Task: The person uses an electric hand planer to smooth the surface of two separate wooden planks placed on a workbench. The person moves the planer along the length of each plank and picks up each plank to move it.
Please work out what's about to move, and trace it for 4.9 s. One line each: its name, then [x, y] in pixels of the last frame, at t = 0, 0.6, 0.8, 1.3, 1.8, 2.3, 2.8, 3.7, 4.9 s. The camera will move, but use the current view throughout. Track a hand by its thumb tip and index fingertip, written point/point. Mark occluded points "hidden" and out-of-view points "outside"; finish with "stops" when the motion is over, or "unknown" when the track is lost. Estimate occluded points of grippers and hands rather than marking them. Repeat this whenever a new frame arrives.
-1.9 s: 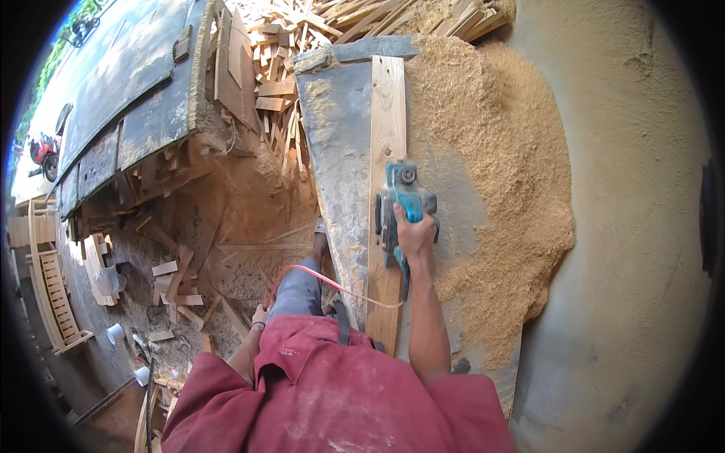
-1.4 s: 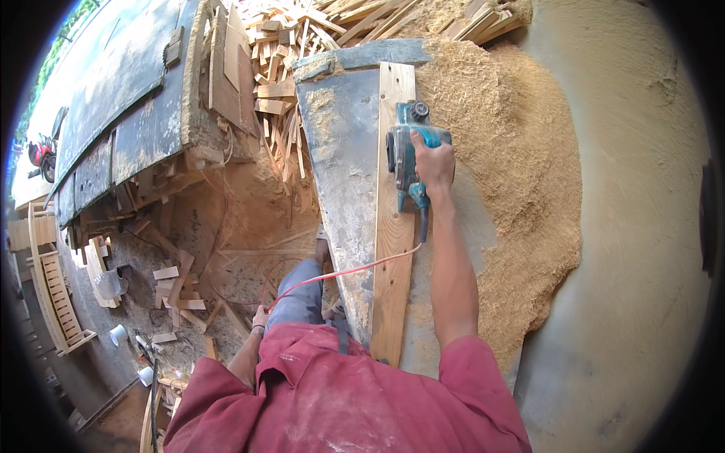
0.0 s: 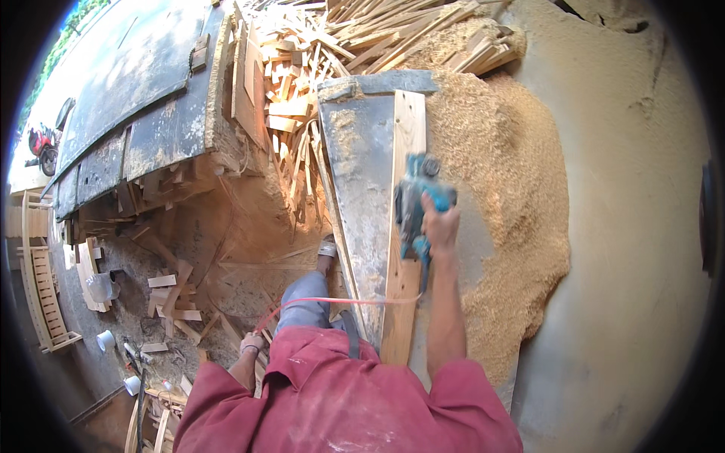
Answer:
teal electric hand planer: [421, 199] [392, 339] [395, 321] [407, 219] [411, 130] [407, 100] [411, 129] [406, 430] [388, 420]
red power cord: [346, 301] [316, 334] [322, 332] [337, 303] [341, 276] [352, 244] [332, 252] [324, 364] [313, 391]
left hand: [262, 334]/[257, 336] [248, 349]/[244, 348] [252, 353]/[249, 353] [261, 344]/[259, 343] [264, 320]/[259, 324] [272, 299]/[267, 301] [257, 300]/[252, 307] [277, 364]/[273, 358] [272, 371]/[265, 367]
right hand: [426, 196]/[427, 208] [381, 351]/[389, 354] [387, 328]/[394, 333] [401, 214]/[402, 230] [404, 115]/[409, 136] [404, 78]/[411, 99] [418, 117]/[419, 133] [413, 431]/[406, 437] [382, 431]/[385, 431]

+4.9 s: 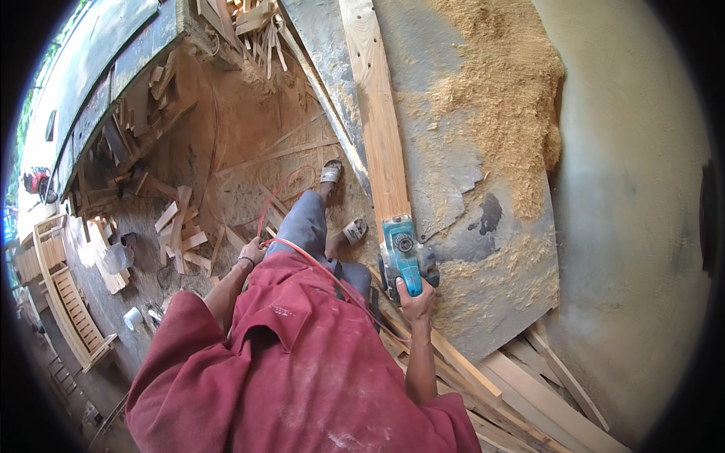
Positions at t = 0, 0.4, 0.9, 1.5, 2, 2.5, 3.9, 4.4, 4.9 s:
teal electric hand planer: [404, 260] [405, 246] [400, 199] [385, 103] [367, 38] [356, 1] outside [389, 50] [427, 263]
red power cord: [319, 266] [325, 262] [321, 238] [333, 200] [335, 174] [333, 156] [335, 75] [343, 209] [335, 240]
left hand: [268, 246]/[261, 246] [269, 239]/[259, 239] [262, 225]/[253, 227] [258, 222]/[251, 226] [260, 217]/[255, 222] [259, 213]/[255, 219] [267, 180]/[264, 185] [239, 248]/[240, 257] [248, 245]/[251, 250]
right hand: [400, 279]/[405, 282] [400, 268]/[406, 271] [395, 218]/[400, 227] [381, 109]/[387, 124] [365, 33]/[366, 44] outside/[360, 4] outside [401, 38]/[406, 52] [436, 264]/[433, 278]

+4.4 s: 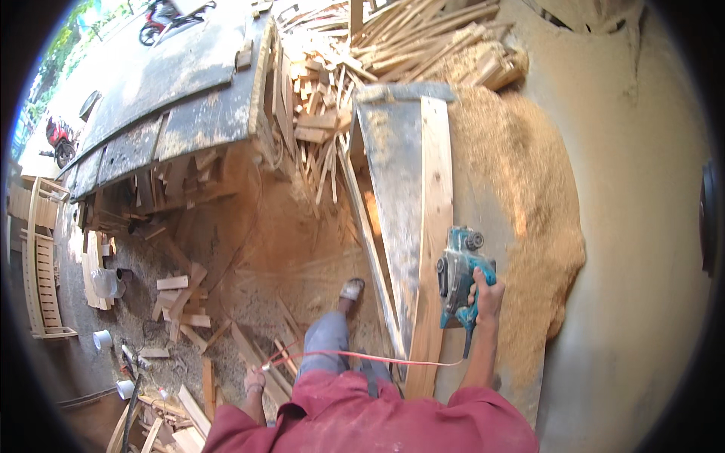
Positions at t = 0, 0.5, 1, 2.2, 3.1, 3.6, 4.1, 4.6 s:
teal electric hand planer: [463, 272] [439, 428] [423, 430] [450, 311] [448, 145] [443, 110] [445, 108] [455, 341]
red power cord: [362, 357] [349, 380] [329, 402] [358, 347] [386, 300] [397, 253] [384, 233] [354, 375]
left hand: [256, 366]/[253, 370] [267, 367]/[267, 370] [235, 353]/[241, 356] [256, 341]/[262, 344] [281, 324]/[284, 330] [302, 319]/[300, 319] [296, 319]/[287, 326] [249, 366]/[247, 367]
right hand: [477, 266]/[476, 277] [446, 429]/[440, 437] [418, 440]/[418, 443] [450, 312]/[449, 317] [450, 124]/[454, 138] [446, 84]/[449, 100] [452, 84]/[454, 100] [463, 341]/[460, 352]

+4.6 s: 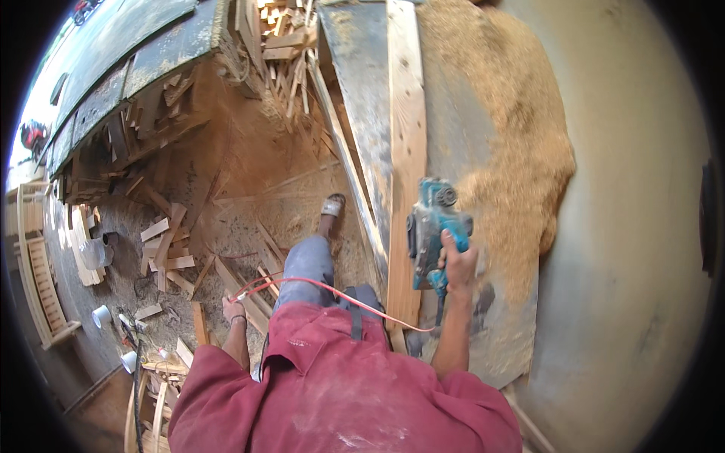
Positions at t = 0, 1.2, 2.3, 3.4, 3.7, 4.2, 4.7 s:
teal electric hand planer: [437, 229] [403, 322] [406, 156] [401, 185] [403, 237] [400, 253] [402, 152]
red power cord: [338, 293] [325, 313] [335, 254] [317, 273] [321, 290] [321, 290] [320, 254]
left hand: [230, 294]/[228, 297] [224, 302]/[230, 306] [237, 283]/[243, 286] [204, 314]/[212, 314] [215, 317]/[222, 316] [217, 312]/[224, 312] [218, 298]/[224, 299]
right hand: [447, 228]/[444, 244] [394, 336]/[401, 340] [400, 147]/[403, 165] [398, 173]/[400, 189] [397, 237]/[401, 242] [392, 260]/[399, 264] [393, 137]/[395, 156]

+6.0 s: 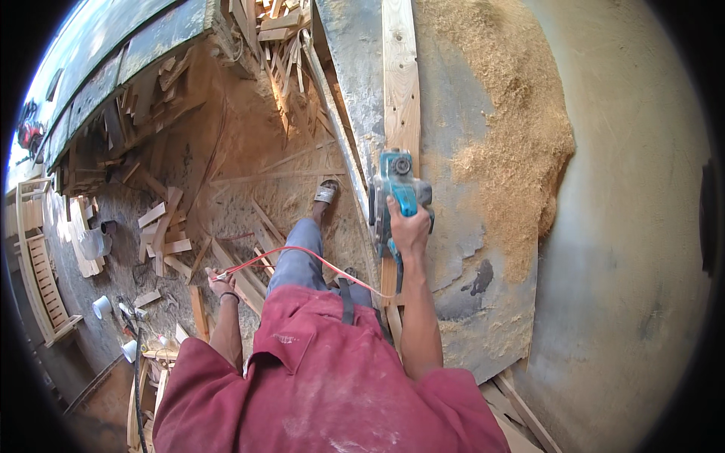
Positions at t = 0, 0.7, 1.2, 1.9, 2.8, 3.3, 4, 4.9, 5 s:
teal electric hand planer: [399, 197] [400, 78] [400, 31] outside outside [462, 237] [437, 364] stops
long knotted wooden plank: [402, 119] [402, 119] [402, 119] [402, 119] [402, 119] [402, 119] [410, 166] [402, 164] [402, 155]
red power cord: [312, 254] [341, 199] [360, 163] [366, 125] [384, 112] [360, 217] hidden hidden hidden
left hand: [205, 266]/[216, 267] [235, 160]/[249, 163] [311, 49]/[307, 58] [329, 46]/[319, 60] [340, 41]/[329, 55] [308, 121]/[305, 118] [417, 251]/[393, 218] [399, 245]/[383, 216] [401, 237]/[386, 208]
right hand: [391, 198]/[397, 209] [393, 66]/[401, 86] [393, 18]/[400, 35] outside outside [489, 231]/[480, 241] [458, 360]/[449, 362] stops

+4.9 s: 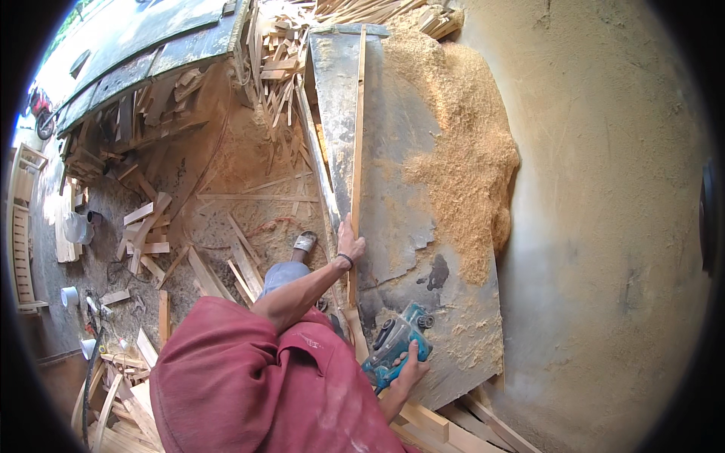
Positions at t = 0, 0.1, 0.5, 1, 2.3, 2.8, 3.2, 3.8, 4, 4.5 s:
teal electric hand planer: [398, 345] [396, 344] [380, 313] [364, 321] [367, 242] [368, 167] [372, 177] [365, 265] [365, 292] [361, 317]
long knotted wooden plank: [358, 153] [359, 149] [361, 158] [359, 167] [359, 158] [359, 158] [360, 145] [360, 174] [360, 183] [357, 195]
left hand: [358, 237]/[345, 211] [360, 231]/[348, 205] [367, 217]/[351, 191] [366, 182]/[352, 151] [327, 160]/[335, 164] [322, 123]/[329, 120] [366, 131]/[369, 120] unknown
right hand: [416, 341]/[408, 348] [411, 338]/[404, 347] [381, 323]/[379, 335] [357, 338]/[363, 345] [362, 249]/[366, 258] [366, 161]/[366, 175] [371, 170]/[371, 186] [360, 275]/[364, 285] [358, 307]/[362, 316] [355, 335]/[358, 344]

